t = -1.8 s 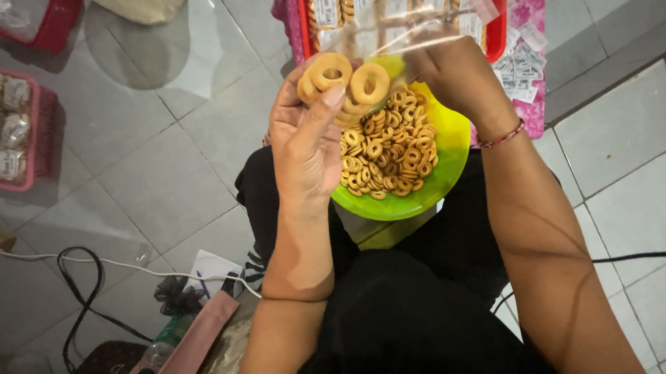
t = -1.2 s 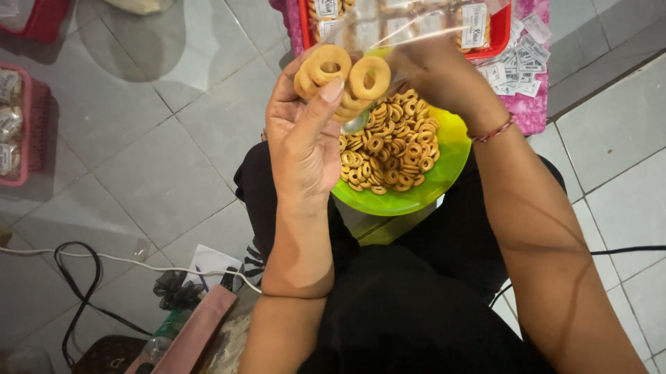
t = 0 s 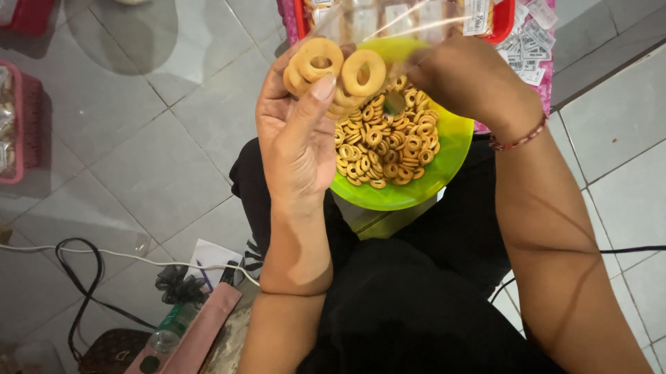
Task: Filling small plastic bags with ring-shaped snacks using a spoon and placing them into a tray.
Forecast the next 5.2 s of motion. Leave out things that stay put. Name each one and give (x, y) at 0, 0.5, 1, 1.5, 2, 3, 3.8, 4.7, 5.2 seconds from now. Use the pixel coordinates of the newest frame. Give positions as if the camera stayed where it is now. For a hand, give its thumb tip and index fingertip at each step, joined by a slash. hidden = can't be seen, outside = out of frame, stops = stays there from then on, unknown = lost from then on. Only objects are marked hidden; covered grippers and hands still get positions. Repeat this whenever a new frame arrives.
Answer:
clear plastic bag of ring snacks: (344, 58) (344, 61) (345, 60) (347, 58) (344, 64) (342, 61) (387, 20) (348, 44) (349, 55)
metal spoon: (401, 88) (389, 90) (378, 97) hidden hidden hidden hidden (402, 78) (387, 92)
left hand: (325, 91)/(308, 46) (326, 90)/(309, 45) (325, 90)/(308, 48) (326, 92)/(311, 50) (325, 94)/(306, 57) (323, 97)/(311, 58) (357, 54)/(354, 27) (328, 79)/(313, 33) (327, 83)/(309, 42)
right hand: (415, 69)/(428, 82) (412, 50)/(415, 76) (400, 55)/(401, 69) (388, 65)/(380, 76) (383, 77)/(383, 74) (366, 99)/(385, 100) (366, 164)/(375, 165) (417, 53)/(417, 65) (402, 67)/(400, 74)

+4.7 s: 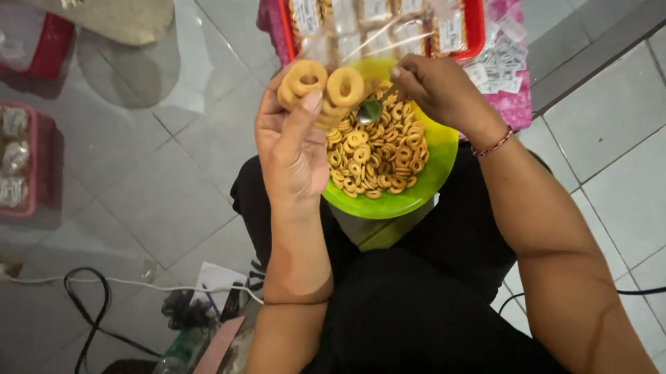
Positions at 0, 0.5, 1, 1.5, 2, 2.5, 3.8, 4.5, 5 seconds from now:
clear plastic bag of ring snacks: (329, 73) (330, 81) (327, 81) (336, 70) (351, 82) (361, 84) (395, 99) stops
metal spoon: (385, 97) (374, 110) (349, 134) (442, 40) outside (472, 50) (472, 91) (486, 75) (479, 69)
ring-shaped snack: hidden hidden hidden (379, 76) outside (366, 76) (383, 110) hidden hidden
left hand: (313, 103)/(298, 66) (313, 106)/(295, 73) (311, 107)/(292, 74) (316, 100)/(302, 68) (338, 107)/(326, 74) (351, 111)/(337, 76) (390, 133)/(382, 100) (387, 134)/(377, 99) (386, 132)/(376, 98)
right hand: (396, 74)/(398, 84) (385, 87)/(384, 93) (367, 96)/(361, 105) outside outside outside/(531, 16) (540, 91)/(531, 71) (630, 71)/(580, 60) (626, 53)/(588, 47)

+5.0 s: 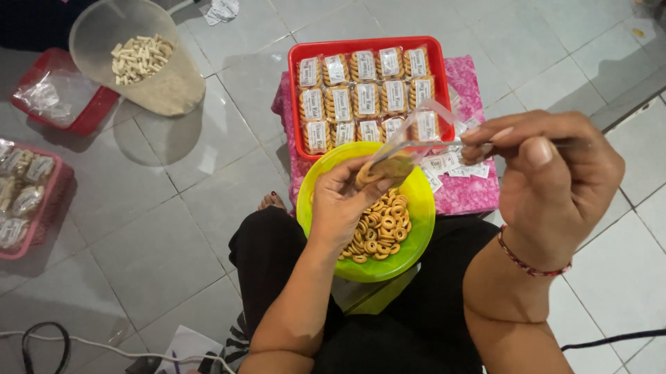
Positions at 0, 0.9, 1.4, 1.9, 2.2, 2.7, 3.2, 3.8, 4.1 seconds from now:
clear plastic bag of ring snacks: (391, 160) (396, 167) (368, 140) (371, 157) (362, 152) (360, 149) (354, 150) (335, 141) (337, 143)
metal spoon: (450, 144) (480, 128) (550, 107) (552, 100) (553, 95) (522, 125) (512, 195) (373, 169) (378, 172)
left hand: (384, 187)/(377, 161) (394, 193)/(389, 165) (362, 165)/(354, 149) (367, 176)/(361, 157) (355, 179)/(350, 161) (354, 175)/(350, 158) (350, 180)/(341, 159) (332, 165)/(322, 144) (334, 166)/(323, 145)
right hand: (535, 141)/(514, 136) (586, 98)/(553, 95) (665, 146)/(620, 133) (642, 181)/(608, 119) outside/(650, 114) outside/(614, 135) (601, 140)/(584, 175) (373, 144)/(370, 141) (379, 139)/(376, 139)

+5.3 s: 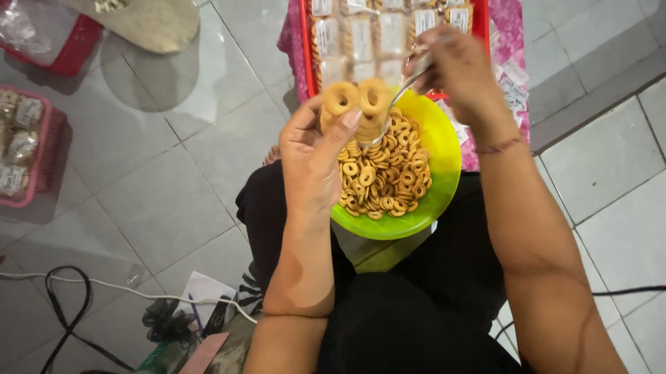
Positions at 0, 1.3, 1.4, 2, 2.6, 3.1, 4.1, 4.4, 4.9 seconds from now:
clear plastic bag of ring snacks: (357, 91) (400, 134) (401, 132) (401, 131) (372, 106) (367, 105) (365, 106) stops
metal spoon: (402, 91) (530, 87) (529, 95) (541, 103) (507, 60) (363, 162) (375, 166) (367, 164) hidden
ring-shaped snack: hidden (440, 127) (426, 138) (416, 137) (390, 110) (385, 108) stops
left hand: (352, 122)/(340, 94) (395, 158)/(391, 125) (394, 159)/(393, 125) (396, 160)/(389, 128) (366, 138)/(354, 109) (360, 137)/(347, 109) stops
right hand: (427, 40)/(420, 40) outside/(660, 18) outside/(647, 48) outside (621, 13)/(601, 10) (369, 114)/(362, 99) (367, 116)/(363, 101) (364, 106)/(361, 92) (369, 94)/(367, 82)

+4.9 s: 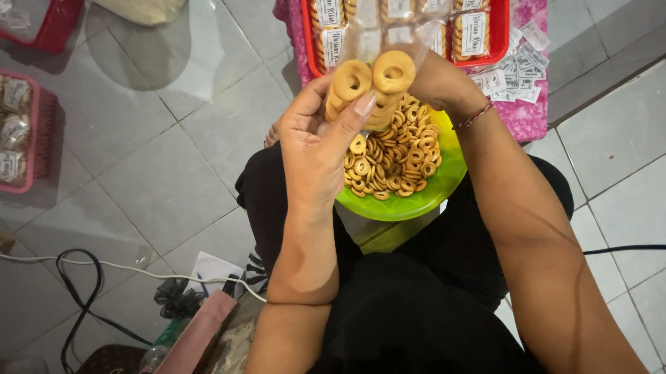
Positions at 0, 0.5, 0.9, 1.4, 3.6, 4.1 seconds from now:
clear plastic bag of ring snacks: (373, 73) (377, 75) (380, 71) (380, 68) (416, 90) (420, 93)
metal spoon: hidden hidden hidden (366, 132) outside (558, 70)
ring-shaped snack: (393, 73) (397, 73) (401, 70) (401, 68) (431, 93) hidden
ring-shaped snack: hidden hidden hidden hidden outside (425, 99)
left hand: (366, 108)/(351, 74) (368, 109)/(355, 75) (374, 105)/(360, 71) (371, 106)/(356, 70) (403, 121)/(396, 87) (410, 128)/(408, 92)
right hand: (380, 57)/(377, 42) (384, 47)/(384, 35) (388, 44)/(387, 32) (390, 62)/(387, 42) outside outside

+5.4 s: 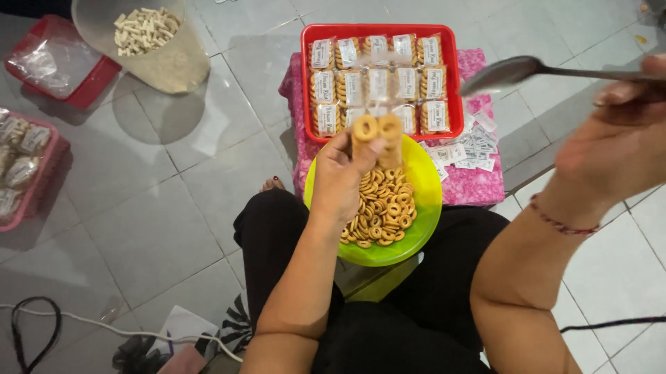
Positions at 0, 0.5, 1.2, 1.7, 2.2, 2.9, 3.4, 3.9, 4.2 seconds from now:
clear plastic bag of ring snacks: (378, 125) (347, 116) (360, 112) (367, 109) (366, 114) (363, 120) (363, 121) (370, 120) (378, 123)
metal spoon: (567, 72) (407, 150) (396, 160) stops
ring-shaped snack: (365, 128) (335, 122) (348, 118) (355, 116) (353, 121) (351, 125) (351, 125) (359, 124) (366, 125)
small printed paper label: hidden hidden hidden hidden hidden hidden (485, 109) (506, 90) (529, 27)
left hand: (376, 147)/(372, 128) (331, 130)/(343, 117) (346, 124)/(361, 110) (354, 121)/(370, 109) (352, 125)/(367, 112) (350, 126)/(356, 107) (350, 129)/(353, 111) (358, 127)/(363, 110) (366, 132)/(373, 122)
right hand: outside/(662, 70) (418, 124)/(414, 131) (450, 138)/(462, 134) (457, 140)/(463, 138) (470, 136)/(468, 126) (478, 129)/(482, 121) (494, 113)/(493, 110) (519, 94)/(518, 87) (551, 41)/(554, 31)

